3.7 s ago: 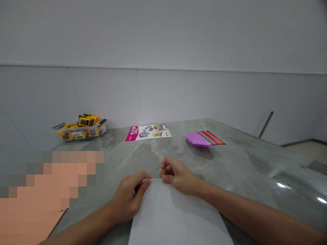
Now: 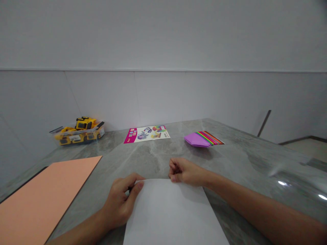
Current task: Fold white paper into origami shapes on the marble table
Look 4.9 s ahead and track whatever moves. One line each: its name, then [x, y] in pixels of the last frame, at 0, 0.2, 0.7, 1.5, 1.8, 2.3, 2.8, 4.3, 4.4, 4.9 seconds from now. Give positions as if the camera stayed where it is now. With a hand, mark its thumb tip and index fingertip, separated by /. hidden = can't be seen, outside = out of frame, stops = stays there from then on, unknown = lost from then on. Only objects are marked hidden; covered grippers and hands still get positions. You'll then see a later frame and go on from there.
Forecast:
white paper sheet: [172, 214] [172, 213] [169, 211] [166, 208] [165, 208] [163, 205] [161, 202] [162, 203] [160, 200] [159, 209]
left hand: [142, 183]/[146, 189] [141, 183]/[146, 188] [139, 180]/[143, 185] [137, 178]/[141, 183] [136, 177]/[140, 181] [133, 175]/[136, 179] [132, 175]/[134, 178] [141, 177]/[141, 182] [141, 175]/[140, 180] [140, 180]/[142, 186]
right hand: [174, 182]/[176, 171] [176, 180]/[178, 168] [177, 178]/[180, 167] [180, 176]/[183, 165] [180, 174]/[184, 164] [182, 170]/[188, 160] [183, 167]/[189, 159] [182, 165]/[188, 158] [179, 163]/[181, 159] [173, 171]/[172, 174]

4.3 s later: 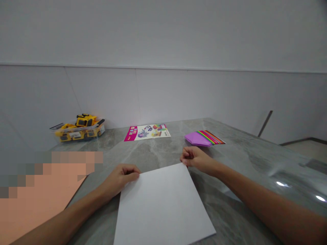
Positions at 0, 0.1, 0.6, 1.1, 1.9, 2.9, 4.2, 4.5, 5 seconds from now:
white paper sheet: [161, 201] [160, 199] [159, 207] [161, 205] [163, 200] [169, 192] [175, 234] [174, 234] [172, 233]
left hand: [141, 175]/[141, 180] [141, 173]/[140, 178] [140, 178]/[142, 184] [141, 178]/[138, 183] [138, 174]/[133, 179] [136, 170]/[130, 176] [156, 190]/[157, 199] [156, 190]/[157, 200] [155, 188]/[150, 201]
right hand: [182, 163]/[189, 157] [180, 162]/[182, 157] [174, 169]/[172, 172] [175, 165]/[173, 169] [178, 161]/[176, 164] [183, 156]/[181, 158] [158, 183]/[157, 188] [159, 185]/[158, 188] [158, 182]/[158, 186]

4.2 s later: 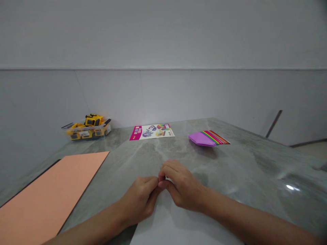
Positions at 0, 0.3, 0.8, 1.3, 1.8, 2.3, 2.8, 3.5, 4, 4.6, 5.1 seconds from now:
white paper sheet: [181, 228] [180, 228] [178, 227] [178, 227] [178, 225] [178, 225] [186, 240] [179, 228] [178, 228] [173, 217] [173, 221]
left hand: [162, 187]/[162, 195] [162, 187]/[163, 197] [161, 185]/[157, 197] [161, 187]/[158, 198] [159, 184]/[151, 197] [159, 183]/[153, 196] [157, 182]/[156, 188] [153, 177]/[148, 188] [152, 175]/[143, 187] [149, 171]/[140, 182] [151, 171]/[143, 182]
right hand: [164, 180]/[163, 185] [165, 182]/[164, 186] [164, 180]/[164, 183] [165, 181]/[163, 185] [165, 179]/[164, 183] [166, 181]/[166, 185] [167, 178]/[167, 182] [168, 177]/[168, 181] [169, 177]/[168, 182] [170, 175]/[169, 178] [169, 178]/[168, 181]

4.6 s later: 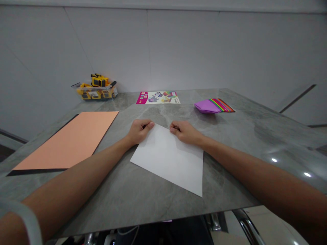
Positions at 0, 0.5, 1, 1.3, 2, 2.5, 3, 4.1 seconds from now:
white paper sheet: [171, 156] [170, 158] [169, 157] [167, 152] [160, 143] [160, 142] [160, 141] [162, 138]
left hand: [154, 125]/[146, 132] [156, 125]/[149, 133] [155, 124]/[147, 132] [152, 122]/[144, 129] [144, 117]/[138, 125] stops
right hand: [171, 130]/[170, 133] [170, 132]/[169, 135] [172, 132]/[172, 136] [175, 130]/[174, 134] [181, 126]/[181, 130] [185, 123]/[188, 129] [185, 122]/[189, 127] [189, 110]/[187, 128]

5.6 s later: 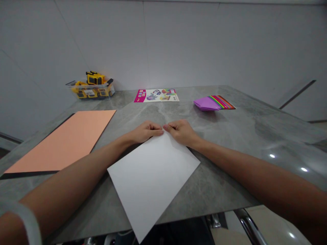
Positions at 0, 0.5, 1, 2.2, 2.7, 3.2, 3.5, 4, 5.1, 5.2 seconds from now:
white paper sheet: [154, 174] [170, 153] [180, 146] [183, 172] [170, 179] [155, 154] [133, 135] [159, 126] [158, 124] [158, 123]
left hand: [165, 133]/[159, 139] [163, 133]/[156, 138] [155, 135]/[147, 138] [164, 131]/[158, 140] [162, 130]/[154, 137] [145, 112]/[135, 119] [110, 105]/[109, 118] [141, 130]/[144, 128] [136, 130]/[142, 131] [136, 128]/[143, 132]
right hand: [165, 126]/[177, 133] [176, 116]/[184, 124] [182, 115]/[185, 122] [161, 135]/[167, 139] [161, 139]/[177, 141] [173, 141]/[186, 147] [184, 130]/[194, 139] [177, 119]/[176, 125] [177, 121]/[175, 122] [178, 120]/[176, 120]

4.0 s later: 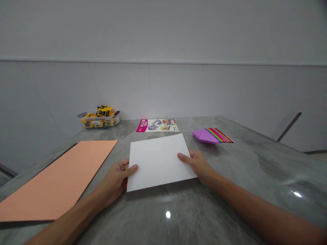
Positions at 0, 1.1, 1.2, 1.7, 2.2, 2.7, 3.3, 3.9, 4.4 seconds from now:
white paper sheet: [159, 161] [158, 160] [159, 159] [158, 153] [165, 145] [152, 169] [154, 174] [154, 196] [164, 176]
left hand: [142, 166]/[144, 163] [136, 166]/[142, 167] [136, 165]/[143, 168] [145, 178]/[141, 185] [131, 162]/[127, 173] [138, 171]/[139, 169] [138, 173]/[138, 177] [125, 168]/[143, 181] [141, 191]/[151, 172]
right hand: [177, 154]/[177, 159] [177, 156]/[175, 156] [178, 155]/[176, 154] [178, 154]/[175, 151] [183, 150]/[181, 146] [175, 162]/[171, 163] [173, 164]/[172, 170] [186, 200]/[166, 192] [175, 166]/[172, 165]

